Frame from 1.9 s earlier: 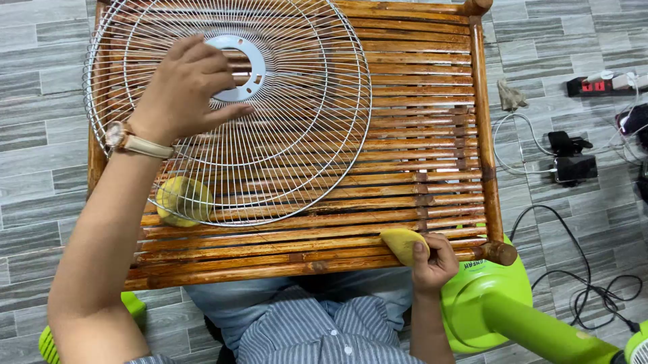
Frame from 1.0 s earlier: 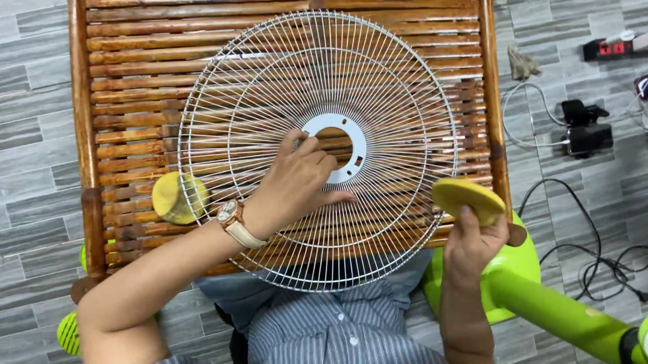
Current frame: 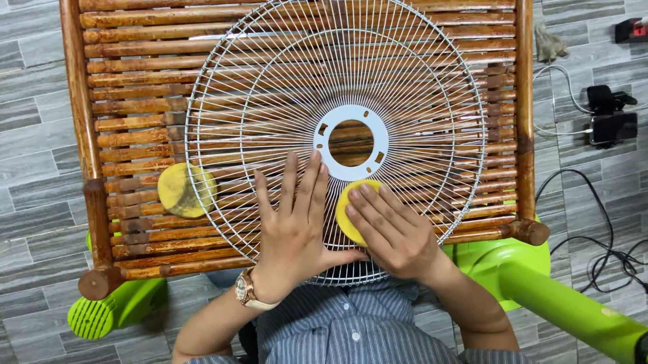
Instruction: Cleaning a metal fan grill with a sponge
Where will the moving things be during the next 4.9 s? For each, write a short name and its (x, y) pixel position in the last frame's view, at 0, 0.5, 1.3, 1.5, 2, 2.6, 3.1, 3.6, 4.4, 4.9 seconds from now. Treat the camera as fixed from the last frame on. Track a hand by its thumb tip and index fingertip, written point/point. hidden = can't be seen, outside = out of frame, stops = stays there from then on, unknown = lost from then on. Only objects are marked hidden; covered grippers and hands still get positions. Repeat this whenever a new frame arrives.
clean round yellow sponge: (363, 212) (381, 268) (450, 317) (497, 211) (377, 197) (404, 263) (427, 279) (394, 157) (444, 252) (494, 242)
dirt-stained round yellow sponge: (187, 190) (187, 190) (187, 190) (187, 190) (187, 190) (187, 190) (187, 190) (187, 190) (187, 190) (174, 175)
left hand: (372, 262)/(326, 165) (368, 274)/(321, 166) (373, 277)/(336, 174) (399, 276)/(368, 209) (408, 281)/(351, 203) (403, 276)/(351, 204) (403, 283)/(363, 206) (392, 281)/(387, 233) (392, 272)/(384, 227) (354, 291)/(363, 240)
right hand: (351, 237)/(348, 204) (372, 282)/(365, 265) (450, 307)/(425, 312) (509, 228)/(517, 200) (372, 217)/(362, 191) (400, 277)/(390, 260) (435, 278)/(417, 285) (399, 171)/(384, 144) (438, 274)/(427, 252) (510, 251)/(513, 226)

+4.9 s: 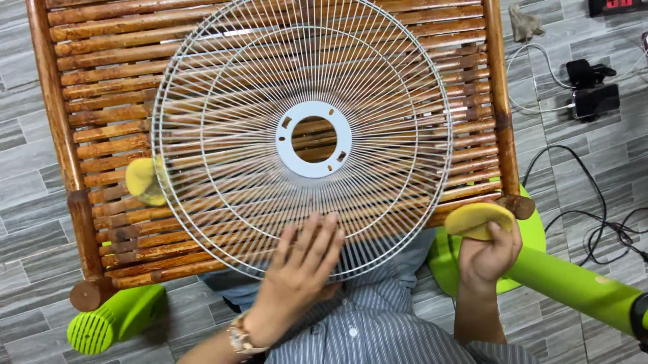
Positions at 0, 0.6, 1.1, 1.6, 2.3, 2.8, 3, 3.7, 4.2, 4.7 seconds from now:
round metal fan grill: (314, 140) (280, 139) (284, 141) (284, 141) (282, 138) (282, 141) (281, 142) (278, 147) (276, 147) (293, 153)
clean round yellow sponge: (479, 220) (434, 176) (322, 188) (362, 245) (369, 149) (354, 210) (369, 224) (460, 219) (446, 150) (440, 183)
dirt-stained round yellow sponge: (151, 181) (105, 179) stops
left hand: (343, 281)/(344, 229) (339, 281)/(299, 213) (369, 265)/(300, 198) (368, 269)/(299, 199) (365, 267)/(308, 202) (362, 263)/(301, 201) (362, 264)/(302, 201) (209, 258)/(133, 236) (172, 246)/(116, 237) (170, 238)/(123, 229)
right hand: (494, 228)/(496, 204) (442, 194)/(453, 167) (323, 212)/(308, 187) (361, 266)/(348, 246) (380, 182)/(369, 139) (348, 234)/(337, 213) (364, 252)/(353, 229) (478, 234)/(476, 210) (451, 160)/(455, 138) (437, 200)/(439, 177)

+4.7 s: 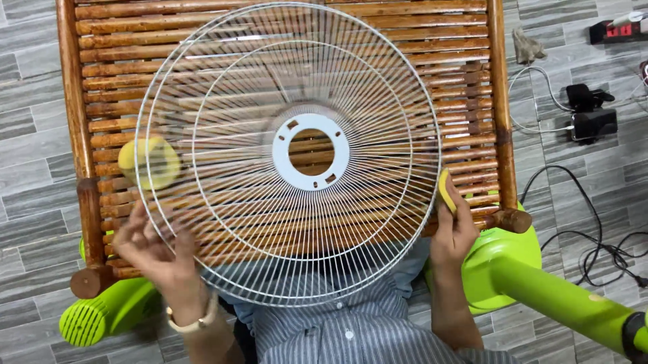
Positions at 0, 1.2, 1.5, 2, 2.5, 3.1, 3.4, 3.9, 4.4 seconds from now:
round metal fan grill: (311, 152) (337, 140) (342, 146) (343, 146) (338, 143) (341, 143) stops
clean round yellow sponge: (447, 192) (356, 183) (368, 235) (377, 276) (457, 210) (371, 250) (387, 296) (403, 166) (392, 209)
left hand: (184, 228)/(138, 216) (377, 261)/(319, 174) (372, 265)/(319, 176) (369, 264)/(319, 176) (373, 266)/(326, 196) (370, 287)/(314, 197) (368, 255)/(329, 200) (383, 276)/(361, 216) (381, 278)/(358, 214)
right hand: (443, 208)/(446, 186) (351, 208)/(339, 178) (361, 263)/(353, 232) (374, 298)/(366, 276) (469, 234)/(476, 211) (363, 282)/(358, 249) (394, 312)/(382, 299) (415, 186)/(401, 168) (379, 231)/(373, 215)

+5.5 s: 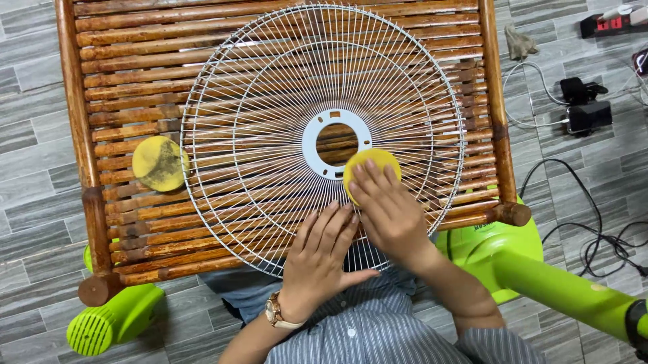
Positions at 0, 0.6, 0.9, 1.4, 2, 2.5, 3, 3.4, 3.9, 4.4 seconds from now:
clean round yellow sponge: (372, 176) (400, 248) (401, 248) (403, 248) (403, 261) hidden hidden hidden (419, 125) (387, 202)
left hand: (382, 273)/(354, 212) (381, 278)/(356, 217) (257, 261)/(256, 255) (263, 256)/(264, 254) (382, 315)/(398, 286) (383, 314)/(398, 287) (393, 306)/(407, 269) (363, 247)/(369, 229) (366, 255)/(366, 219) (373, 263)/(366, 220)
right hand: (358, 207)/(352, 182) (401, 274)/(391, 262) (407, 268)/(392, 265) (408, 267)/(396, 265) (390, 284)/(381, 269) (399, 291)/(389, 273) (406, 268)/(402, 257) (450, 199)/(456, 186) (404, 128)/(435, 88) (380, 225)/(376, 212)

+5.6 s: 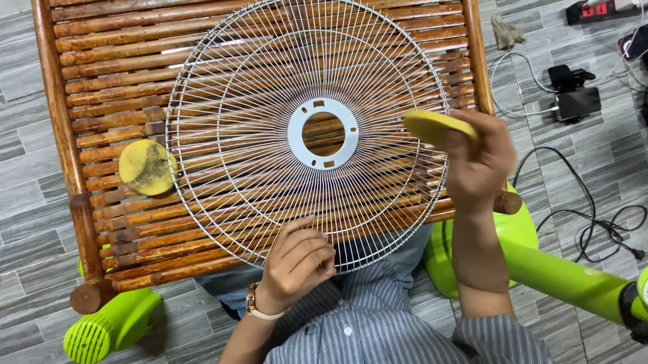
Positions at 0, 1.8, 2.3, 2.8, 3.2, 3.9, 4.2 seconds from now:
round metal fan grill: (323, 133) (323, 133) (323, 133) (299, 144) (297, 142) (294, 135) (296, 135)
clean round yellow sponge: (440, 129) (428, 243) (423, 202) (333, 198) (357, 249) (304, 177) (323, 250)
right hand: (440, 135)/(449, 120) (448, 241)/(443, 201) (413, 206)/(427, 195) (330, 221)/(313, 194) (360, 275)/(340, 252) (310, 200)/(298, 168) (327, 277)/(313, 249)

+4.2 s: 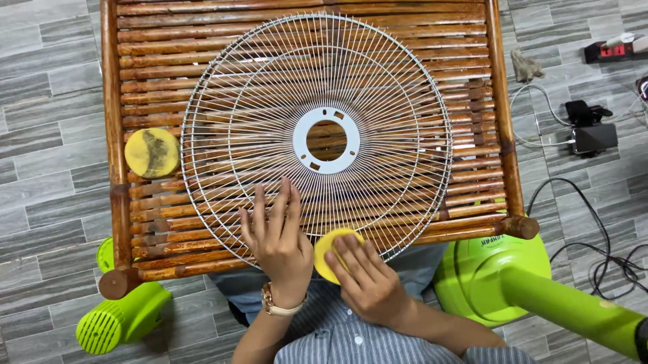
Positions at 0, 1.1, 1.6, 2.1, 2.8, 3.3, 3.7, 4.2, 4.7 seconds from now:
round metal fan grill: (326, 141) (337, 147) (341, 149) (340, 154) (343, 133) (343, 132) (344, 135) (342, 133) (347, 138)
clean round yellow sponge: (339, 255) (374, 205) (395, 269) (469, 230) (449, 250) (356, 168) (359, 247) (438, 236) (372, 194)
left hand: (288, 222)/(298, 189) (354, 233)/(339, 196) (353, 233)/(343, 197) (267, 280)/(224, 244) (283, 192)/(262, 157) (322, 216)/(327, 178) (323, 215)/(324, 177) (351, 235)/(344, 191) (366, 250)/(335, 183)
right hand: (342, 282)/(330, 252) (364, 232)/(357, 203) (396, 290)/(382, 272) (484, 234)/(467, 231) (463, 258)/(450, 238) (349, 188)/(340, 162) (357, 264)/(342, 243) (448, 232)/(441, 223) (367, 212)/(353, 189)

